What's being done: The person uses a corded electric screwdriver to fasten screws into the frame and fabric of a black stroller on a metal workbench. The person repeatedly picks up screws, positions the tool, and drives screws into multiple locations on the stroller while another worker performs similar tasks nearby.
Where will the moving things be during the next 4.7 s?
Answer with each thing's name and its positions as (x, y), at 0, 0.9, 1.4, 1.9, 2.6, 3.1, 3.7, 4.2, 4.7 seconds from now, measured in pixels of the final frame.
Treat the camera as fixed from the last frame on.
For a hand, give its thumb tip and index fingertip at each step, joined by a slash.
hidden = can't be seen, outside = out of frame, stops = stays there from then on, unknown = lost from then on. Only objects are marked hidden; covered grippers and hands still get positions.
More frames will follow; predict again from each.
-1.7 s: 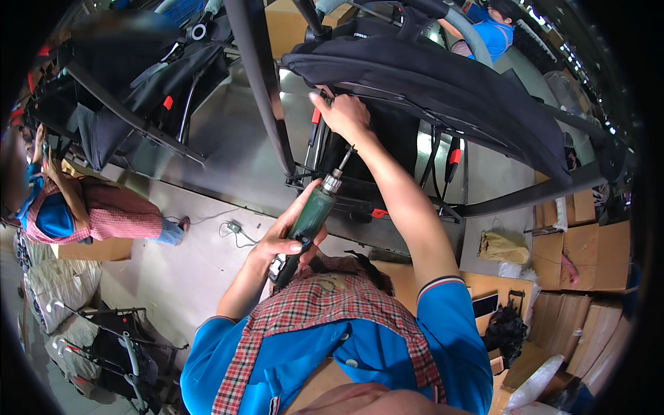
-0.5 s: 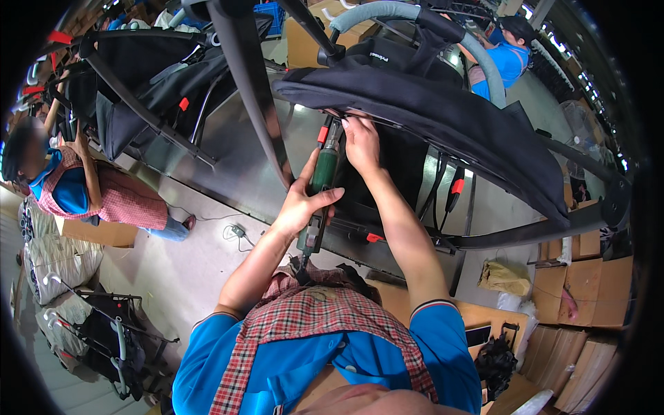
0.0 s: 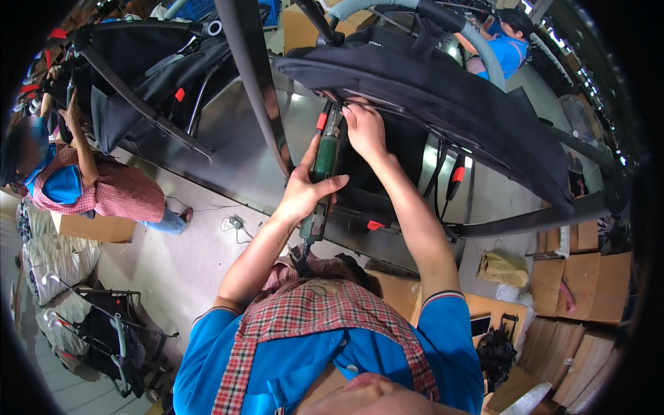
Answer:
green electric screwdriver: (323, 171) (324, 170) (325, 169) (325, 169) (325, 169) (325, 167) (325, 166) (330, 163) (329, 157)
black stroller: (399, 127) (399, 121) (400, 121) (403, 116) (404, 117) (403, 117) (403, 117) (405, 112) (407, 113)
left hand: (345, 181)/(318, 138) (350, 182)/(319, 138) (348, 183)/(318, 137) (347, 183)/(318, 137) (347, 182)/(317, 136) (347, 181)/(317, 136) (348, 181)/(318, 136) (345, 179)/(320, 133) (343, 168)/(322, 127)
right hand: (345, 109)/(346, 109) (344, 108)/(345, 106) (343, 108)/(346, 104) (341, 108)/(332, 111) (343, 108)/(329, 107) (340, 107)/(328, 107) (342, 108)/(348, 105) (343, 103)/(347, 103) (348, 101)/(353, 99)

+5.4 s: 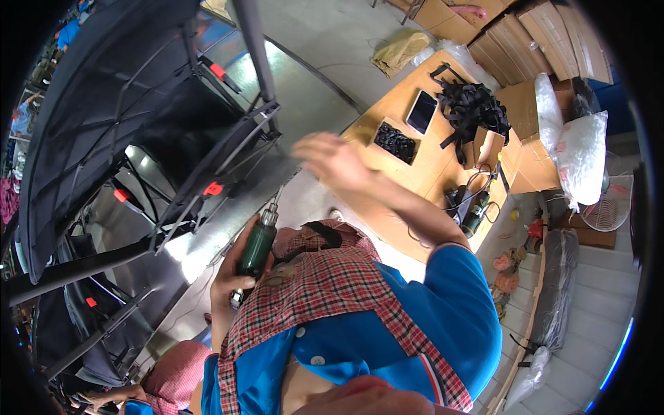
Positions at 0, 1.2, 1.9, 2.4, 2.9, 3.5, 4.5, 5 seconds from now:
green electric screwdriver: (255, 251) (297, 253) (218, 272) (212, 247) (209, 231) (205, 234) (212, 238) (204, 177)
black stroller: (140, 140) (140, 140) (140, 140) (140, 140) (140, 140) (135, 127) (148, 130) (147, 128)
small black screw: hidden (370, 122) (204, 187) (206, 154) (197, 139) (177, 147) (182, 155) (177, 106)
left hand: (256, 282)/(255, 216) (312, 256)/(291, 215) (247, 295)/(201, 234) (220, 280)/(205, 203) (214, 273)/(199, 184) (214, 272)/(185, 190) (219, 266)/(192, 197) (230, 180)/(183, 145)
right hand: (306, 167)/(299, 155) (368, 127)/(370, 124) (209, 188)/(200, 182) (212, 156)/(203, 150) (234, 120)/(224, 102) (205, 68)/(197, 66) (210, 72)/(205, 65) (202, 78)/(206, 71)

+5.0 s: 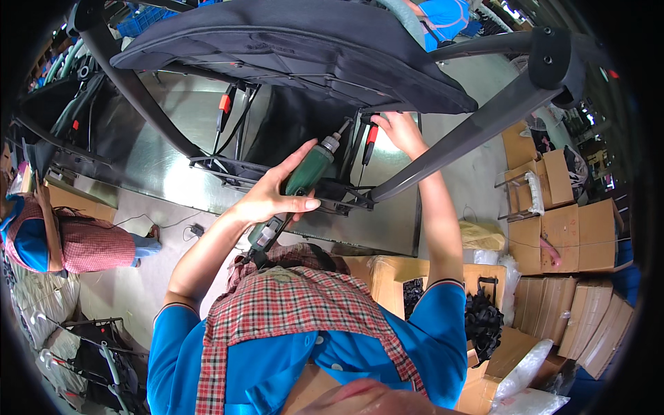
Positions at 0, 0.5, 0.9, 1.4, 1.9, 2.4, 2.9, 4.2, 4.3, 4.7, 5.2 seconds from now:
green electric screwdriver: (304, 181) (329, 172) (333, 169) (335, 168) (335, 168) (344, 177) (331, 166) (349, 169) (348, 171) (347, 172) (341, 173)
black stroller: (306, 93) (305, 91) (305, 95) (303, 94) (307, 94) (330, 75) (270, 53) (308, 72) (317, 76) (319, 78) (304, 94)
left hand: (318, 207)/(316, 142) (350, 199)/(339, 140) (356, 191)/(342, 137) (357, 190)/(341, 136) (360, 186)/(344, 136) (377, 172)/(359, 124) (376, 151)/(362, 105) (369, 182)/(352, 128) (370, 184)/(351, 130) (371, 190)/(352, 133) (362, 192)/(346, 139)
right hand: (371, 116)/(377, 115) (366, 115)/(373, 111) (365, 120)/(372, 109) (368, 119)/(371, 111) (372, 121)/(373, 114) (389, 104)/(389, 102) (353, 97)/(354, 96) (384, 108)/(384, 108) (382, 109)/(382, 109) (383, 114)/(383, 112) (376, 119)/(377, 111)

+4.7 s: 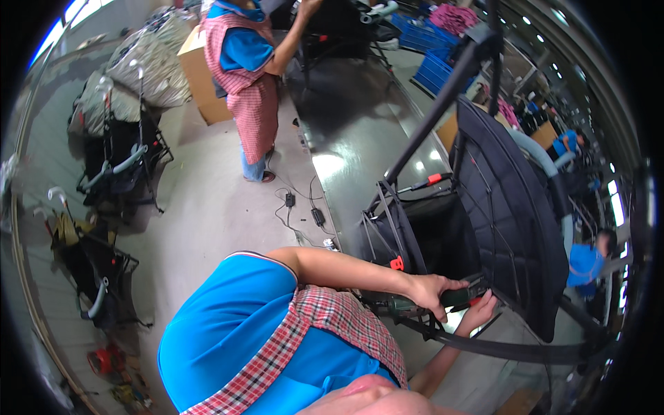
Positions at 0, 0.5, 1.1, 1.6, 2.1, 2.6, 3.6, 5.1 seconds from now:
green electric screwdriver: (441, 299) (440, 296) (441, 297) (388, 265) (376, 179) (406, 204) hidden (310, 157)
black stroller: (482, 228) (459, 226) (461, 227) (474, 238) (486, 255) (490, 270) (399, 259) (434, 255)
left hand: (441, 323)/(466, 282) (438, 319)/(462, 281) (436, 315)/(460, 284) (377, 272)/(421, 247) (415, 174)/(411, 178) (441, 199)/(433, 200) (330, 178)/(332, 188) (293, 150)/(319, 167)
right hand: (487, 291)/(488, 290) (483, 289)/(488, 285) (485, 289)/(487, 286) (463, 299)/(466, 295) (488, 299)/(479, 295) (488, 306)/(479, 306) (436, 383)/(437, 379) (442, 361)/(455, 360)

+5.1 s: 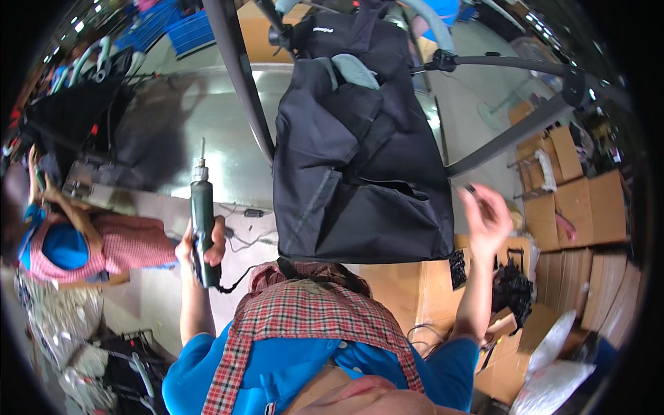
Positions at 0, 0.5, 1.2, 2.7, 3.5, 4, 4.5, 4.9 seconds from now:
green electric screwdriver: (203, 223) (240, 193) (241, 185) (191, 149) (270, 129) (278, 122) (262, 241) (259, 253)
black stroller: (358, 145) (358, 145) (358, 145) (71, 89) (137, 82) (218, 60) (379, 111) (274, 93)
small black screw: (470, 189) (321, 105) (308, 102) (226, 32) (319, 1) hidden hidden hidden
left hand: (190, 239)/(217, 217) (232, 244)/(264, 146) (206, 232)/(275, 143) (170, 199)/(216, 97) (279, 178)/(287, 67) (270, 152)/(291, 76) (258, 217)/(265, 221) (259, 231)/(266, 233)
right hand: (464, 195)/(471, 185) (327, 114)/(319, 94) (314, 113)/(305, 79) (251, 0)/outside (356, 3)/outside (397, 40)/(389, 8) (446, 132)/(435, 130) (329, 118)/(328, 119)

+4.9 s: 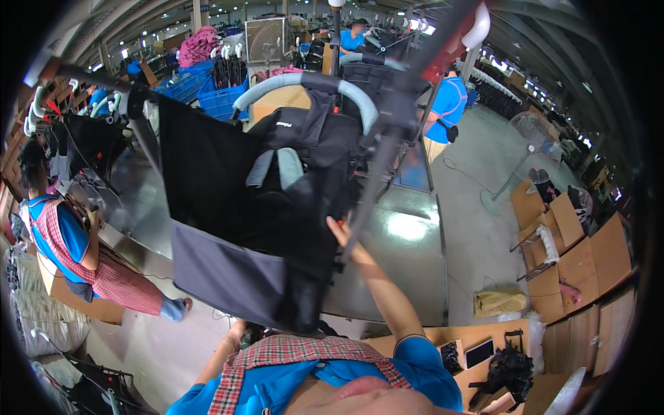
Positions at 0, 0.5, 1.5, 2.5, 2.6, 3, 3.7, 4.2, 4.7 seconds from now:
green electric screwdriver: (249, 334) (252, 305) (283, 299) (280, 335) (285, 338) (300, 344) (272, 321) (247, 288) (257, 281)
black stroller: (275, 192) (143, 174) stops
black stroller: (373, 93) (373, 93) (360, 136) (338, 194) stops
small black screw: hidden hidden hidden hidden hidden hidden (406, 286) (304, 233) (309, 229)
left hand: (252, 313)/(258, 317) (255, 308)/(255, 297) (289, 298)/(286, 294) (284, 339)/(287, 326) (290, 341)/(293, 329) (311, 345)/(309, 333) (273, 335)/(287, 300) (244, 313)/(265, 259) (256, 304)/(275, 254)
right hand: (326, 217)/(327, 217) (276, 216)/(281, 210) (356, 201)/(360, 200) (415, 325)/(421, 319) (441, 340)/(445, 337) (439, 349)/(443, 347) (402, 293)/(409, 288) (306, 239)/(306, 228) (312, 234)/(311, 225)

